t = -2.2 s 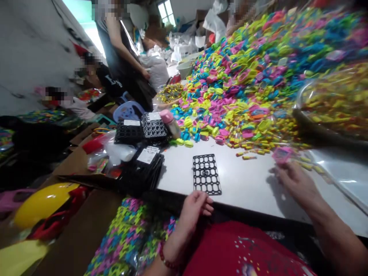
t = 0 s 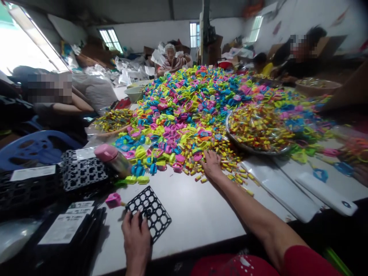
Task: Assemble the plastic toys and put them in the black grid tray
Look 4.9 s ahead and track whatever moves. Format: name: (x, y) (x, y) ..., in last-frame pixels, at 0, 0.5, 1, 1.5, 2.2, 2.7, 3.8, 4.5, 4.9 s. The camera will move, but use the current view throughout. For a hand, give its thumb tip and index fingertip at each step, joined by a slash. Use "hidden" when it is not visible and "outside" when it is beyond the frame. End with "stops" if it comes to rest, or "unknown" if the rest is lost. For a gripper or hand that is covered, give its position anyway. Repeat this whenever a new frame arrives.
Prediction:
black grid tray: (149, 214) (149, 213) (147, 217) (147, 217) (147, 217) (151, 222) (155, 222) (154, 223) (147, 221)
pink plastic toy: hidden hidden (175, 173) (180, 176) (191, 223) (150, 203) (125, 197) (125, 200) (117, 198)
yellow plastic toy: hidden hidden hidden hidden hidden hidden (142, 186) (142, 186) (148, 182)
left hand: (143, 217)/(141, 212) (147, 218)/(145, 214) (178, 188)/(180, 185) (183, 177)/(182, 178) (188, 211)/(187, 220) (130, 227)/(129, 224) (129, 215)/(133, 211) (131, 210)/(133, 209) (122, 217)/(124, 213)
right hand: (202, 160)/(204, 151) (212, 145)/(210, 141) (217, 152)/(213, 146) (217, 193)/(213, 188) (207, 210)/(200, 197) (156, 213)/(156, 212) (136, 204)/(131, 203) (140, 206)/(132, 205) (149, 185)/(147, 183)

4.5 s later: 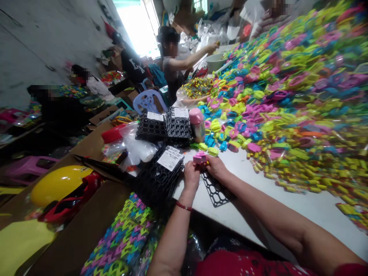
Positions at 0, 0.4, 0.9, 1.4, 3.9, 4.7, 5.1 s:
black grid tray: (217, 186) (213, 180) (214, 176) stops
yellow plastic toy: (213, 151) (220, 151) (241, 188) (265, 200) (303, 188) (342, 204) (342, 204)
yellow plastic toy: hidden hidden hidden hidden (260, 165) (293, 224) (293, 226)
left hand: (200, 165)/(201, 165) (195, 167)/(196, 165) (239, 177)/(237, 183) (259, 187)/(258, 193) (256, 155)/(246, 159) (286, 207)/(287, 217) (284, 203)/(284, 218)
right hand: (207, 166)/(201, 162) (219, 153)/(217, 151) (251, 190)/(249, 186) (281, 207)/(268, 201) (302, 185)/(294, 182) (309, 218)/(292, 208) (308, 224)/(290, 218)

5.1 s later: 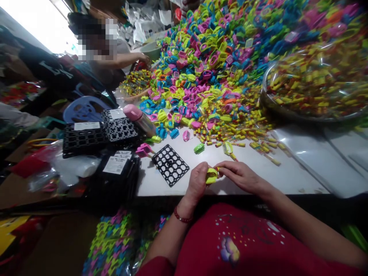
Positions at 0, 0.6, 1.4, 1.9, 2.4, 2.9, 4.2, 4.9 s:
yellow plastic toy: (211, 176) (213, 176) (245, 162) (257, 162) (270, 161) stops
green plastic toy: (199, 149) (199, 149) (198, 149) (199, 157) (208, 170) (212, 171) (240, 152) (240, 152)
pink plastic toy: (186, 136) (186, 136) (186, 136) (186, 136) (186, 136) (186, 136) (186, 136) (203, 149)
left hand: (206, 163)/(213, 172) (211, 164)/(212, 175) (199, 152)/(196, 148) (197, 155)/(200, 153) (204, 161)/(210, 165) (208, 160)/(211, 166) (214, 147)/(215, 147) (202, 144)/(201, 146)
right hand: (220, 170)/(213, 171) (218, 177)/(216, 173) (248, 149)/(248, 146) (230, 149)/(229, 148) (221, 167)/(212, 161) (221, 172)/(215, 164) (256, 141)/(254, 143) (237, 152)/(233, 150)

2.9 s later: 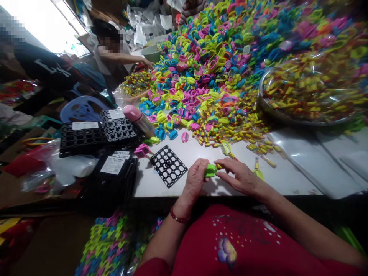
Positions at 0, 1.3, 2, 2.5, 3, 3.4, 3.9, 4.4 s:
green plastic toy: (210, 171) (238, 153) stops
pink plastic toy: (185, 137) (185, 137) (201, 150) (209, 164) stops
small yellow stick: hidden hidden (232, 152) (217, 163) (220, 165) (220, 166) (222, 167) (221, 169)
left hand: (207, 161)/(210, 167) (212, 148)/(213, 149) (200, 145)/(199, 148) (208, 169)/(211, 171) (215, 172)/(217, 169) (214, 173)/(218, 169) (214, 174)/(219, 170) (213, 175)/(218, 173)
right hand: (219, 173)/(213, 165) (253, 143)/(251, 145) (235, 154)/(230, 151) (220, 166)/(215, 166) (220, 168)/(216, 169) (222, 165)/(222, 174) (218, 171)/(217, 170) (217, 171)/(220, 176)

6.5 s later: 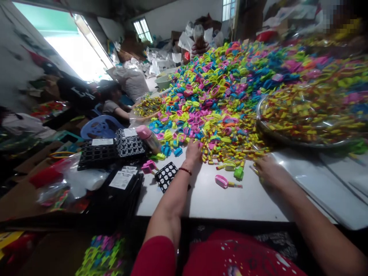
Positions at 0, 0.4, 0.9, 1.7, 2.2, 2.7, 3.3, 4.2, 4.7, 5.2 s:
pink plastic toy: hidden (196, 153) (207, 172) (213, 185) (215, 186) (216, 186) (226, 181) (240, 182) stops
blue plastic toy: hidden hidden hidden hidden hidden hidden (178, 152) (178, 152) (189, 160) (202, 169)
small yellow stick: hidden hidden (225, 176) (227, 187) (228, 187) (227, 188) (239, 185) (255, 188) stops
left hand: (200, 146)/(201, 143) (197, 146)/(195, 151) (210, 179)/(212, 172) (220, 192)/(218, 191) (219, 193)/(220, 191) (220, 194)/(221, 191) (217, 192)/(215, 183) (207, 173)/(207, 172) (180, 150)/(179, 150) (199, 167)/(201, 170)

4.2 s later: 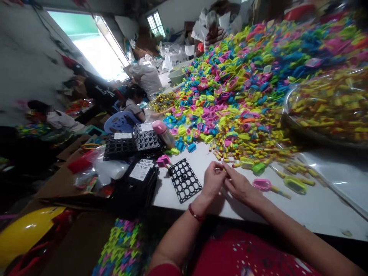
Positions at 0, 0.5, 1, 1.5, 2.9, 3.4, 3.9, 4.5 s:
blue plastic toy: (191, 147) (204, 156) (218, 166) (229, 191) (232, 195) (233, 194) (248, 172) hidden
small yellow stick: hidden hidden (240, 180) (240, 183) (243, 194) (244, 194) (262, 177) hidden
left hand: (223, 170)/(223, 169) (195, 145)/(193, 145) (214, 163)/(216, 166) (226, 174)/(232, 185) (229, 175)/(234, 190) (228, 175)/(232, 189) (218, 166)/(220, 173) (211, 140)/(208, 139)
right hand: (227, 179)/(221, 164) (236, 181)/(230, 174) (238, 182)/(233, 178) (241, 186)/(233, 182) (239, 198)/(239, 197) (239, 196)/(239, 197) (255, 176)/(255, 173) (225, 155)/(222, 149)

